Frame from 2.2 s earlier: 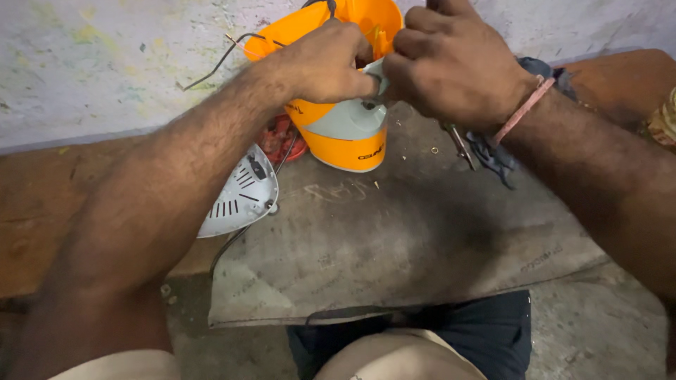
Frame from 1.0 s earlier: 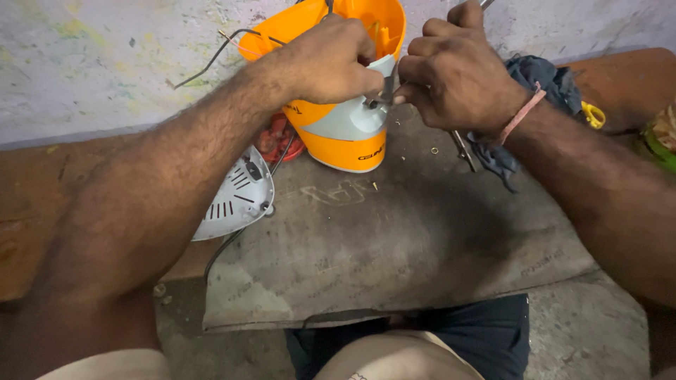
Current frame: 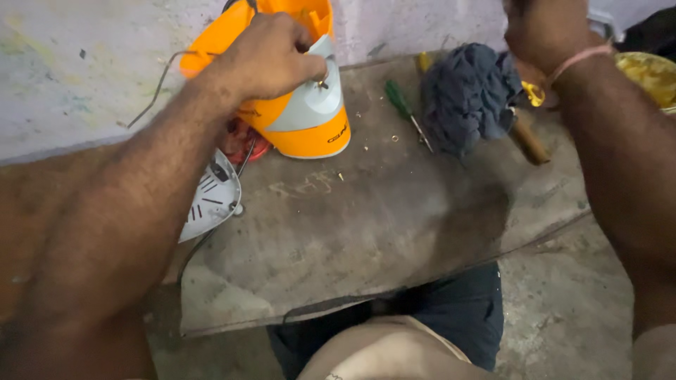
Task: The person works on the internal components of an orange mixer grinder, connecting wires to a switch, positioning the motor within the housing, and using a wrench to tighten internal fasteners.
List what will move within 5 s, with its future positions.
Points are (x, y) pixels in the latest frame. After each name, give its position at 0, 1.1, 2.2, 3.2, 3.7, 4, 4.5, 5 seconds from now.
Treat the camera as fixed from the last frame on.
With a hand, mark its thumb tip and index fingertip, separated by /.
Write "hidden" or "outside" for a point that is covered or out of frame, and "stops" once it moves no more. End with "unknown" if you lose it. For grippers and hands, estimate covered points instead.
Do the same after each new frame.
silver ring wrench: (591, 19) hidden hidden (506, 130) stops
dark blue-grey rag: (470, 97) (496, 57) (490, 96) (499, 107) stops
small orange knob: hidden (457, 87) (457, 87) (375, 116) (368, 77) (372, 75) (371, 81) (367, 89)
left hand: (318, 72)/(307, 60) (309, 77)/(304, 65) (311, 76)/(304, 59) (324, 74)/(308, 68) (327, 74)/(304, 72) (326, 74)/(303, 71) (333, 68)/(312, 65) (341, 63)/(319, 66)
right hand: (507, 14)/(501, 6) (517, 59)/(527, 32) (469, 121)/(505, 98) (381, 106)/(370, 100) (378, 84)/(374, 63) (386, 81)/(374, 69) (388, 83)/(370, 80) (383, 86)/(371, 76)

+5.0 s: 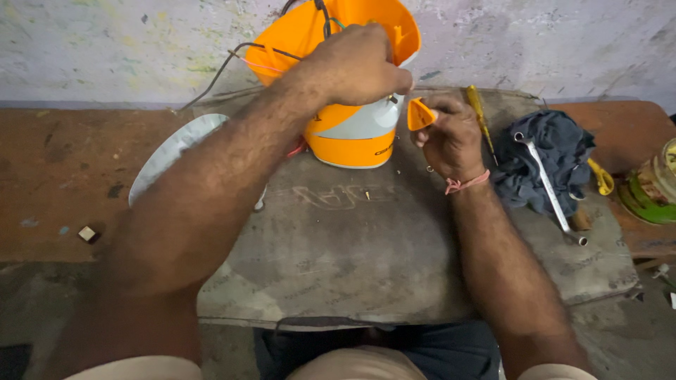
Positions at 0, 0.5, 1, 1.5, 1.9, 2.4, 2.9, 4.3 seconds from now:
orange mixer grinder housing: (341, 80) (340, 79) (348, 78) (353, 77) (358, 76) (360, 76) stops
small orange knob: (419, 114) (400, 115) (414, 110) (414, 116) (420, 112) (420, 112) (420, 112) hidden
left hand: (403, 84)/(377, 79) (402, 81)/(378, 70) (438, 89)/(394, 79) (448, 91)/(413, 87) (453, 101)/(404, 79) (453, 101)/(405, 91) (452, 98)/(400, 92) (447, 107)/(406, 93)
right hand: (437, 115)/(426, 102) (406, 126)/(409, 111) (414, 116)/(416, 104) (415, 114)/(419, 104) (423, 110)/(423, 107) (419, 118)/(417, 106) (417, 117)/(416, 108) (425, 121)/(414, 106)

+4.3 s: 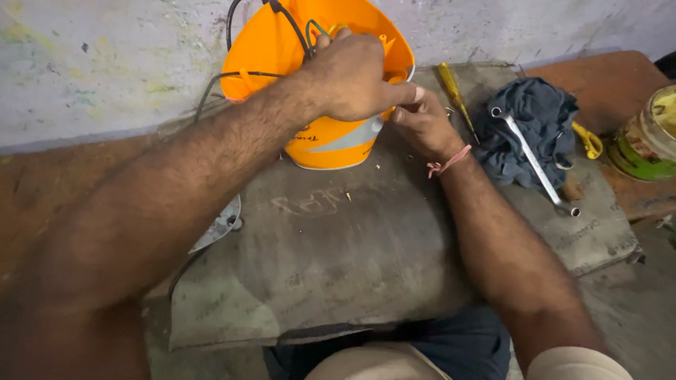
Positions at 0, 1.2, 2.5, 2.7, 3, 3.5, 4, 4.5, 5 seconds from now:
left hand: (412, 98)/(370, 89) (419, 73)/(359, 79) (415, 73)/(360, 75) (415, 73)/(360, 82) (416, 73)/(360, 86) (417, 74)/(362, 81) (414, 75)/(363, 85) stops
right hand: (395, 114)/(382, 99) (394, 103)/(391, 121) (386, 115)/(387, 106) (386, 117)/(393, 110) (392, 107)/(392, 125) (383, 125)/(396, 101) (377, 121)/(390, 108) (412, 89)/(394, 118) (394, 97)/(383, 121)

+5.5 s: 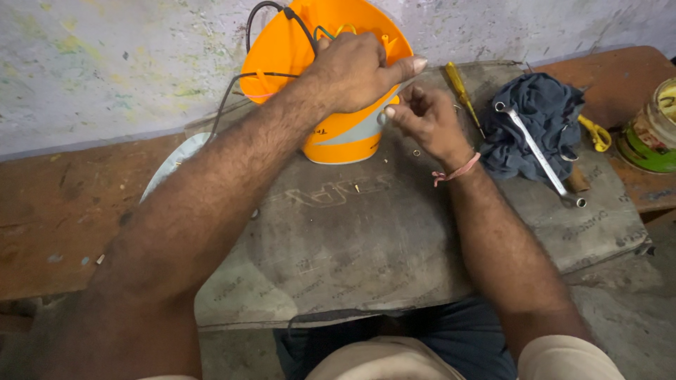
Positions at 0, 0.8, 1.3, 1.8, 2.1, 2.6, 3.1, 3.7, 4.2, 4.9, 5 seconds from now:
orange mixer grinder housing: (332, 79) (334, 79) (338, 78) (341, 77) (340, 80) (362, 116) (354, 109) (355, 102) (355, 96) (346, 102) (345, 102)
left hand: (419, 68)/(372, 80) (423, 66)/(379, 74) (269, 19)/(241, 11) (285, 58)/(288, 65) (277, 94)/(290, 85) (300, 142)/(291, 117) (311, 142)/(296, 105) (318, 140)/(302, 111) (316, 142)/(306, 122) (406, 164)/(366, 112) (410, 159)/(366, 109)
right hand: (388, 111)/(391, 107) (393, 116)/(404, 104) (393, 133)/(393, 84) (378, 154)/(379, 103) (377, 154)/(374, 107) (387, 126)/(387, 114) (429, 83)/(429, 86) (363, 143)/(374, 129) (377, 118)/(383, 113) (386, 101)/(401, 92) (385, 101)/(401, 92)

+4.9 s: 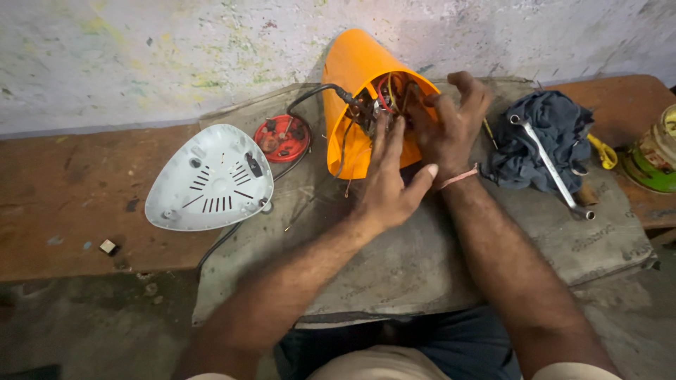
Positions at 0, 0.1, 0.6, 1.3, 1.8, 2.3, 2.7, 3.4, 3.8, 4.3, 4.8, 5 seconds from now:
left hand: (432, 168)/(396, 114) (437, 163)/(397, 111) (443, 143)/(405, 99) (442, 133)/(406, 86) (430, 102)/(405, 71) (423, 96)/(419, 78) (426, 99)/(419, 87) (421, 113)/(408, 76) (425, 103)/(409, 80) (348, 173)/(348, 155) (382, 166)/(384, 145) (374, 174)/(373, 155)
right hand: (415, 106)/(432, 97) (413, 105)/(432, 98) (412, 108)/(424, 96) (414, 106)/(418, 94) (421, 101)/(423, 83) (414, 102)/(422, 84) (417, 102)/(423, 87) (412, 102)/(418, 86) (411, 101)/(415, 80) (541, 150)/(550, 149) (529, 156)/(543, 154) (530, 159)/(542, 156)

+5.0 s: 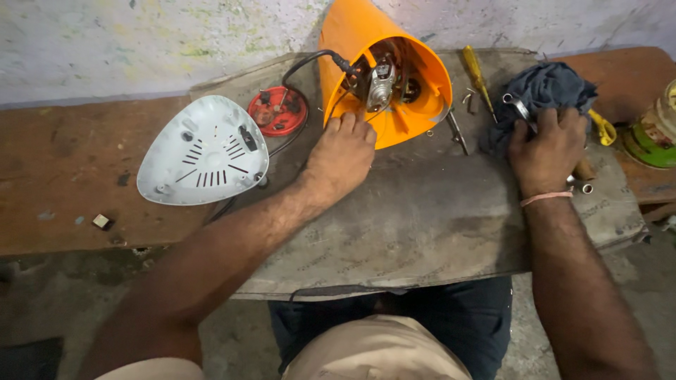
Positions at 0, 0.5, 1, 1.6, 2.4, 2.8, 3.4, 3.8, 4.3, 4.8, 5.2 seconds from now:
left hand: (364, 147)/(362, 128) (389, 133)/(384, 92) (366, 132)/(375, 100) (373, 154)/(385, 136) (374, 145)/(374, 139) (368, 143)/(370, 140) (371, 143)/(371, 137) (374, 151)/(374, 135) (373, 141)/(366, 139) (370, 148)/(377, 128) (368, 150)/(372, 140)
right hand: (523, 131)/(536, 128) (525, 132)/(535, 125) (523, 133)/(535, 126) (453, 161)/(475, 156) (425, 133)/(422, 125) (406, 130)/(392, 106) (395, 139)/(389, 122) (396, 139)/(391, 125) (405, 143)/(405, 137) (409, 151)/(406, 147) (408, 150)/(405, 147)

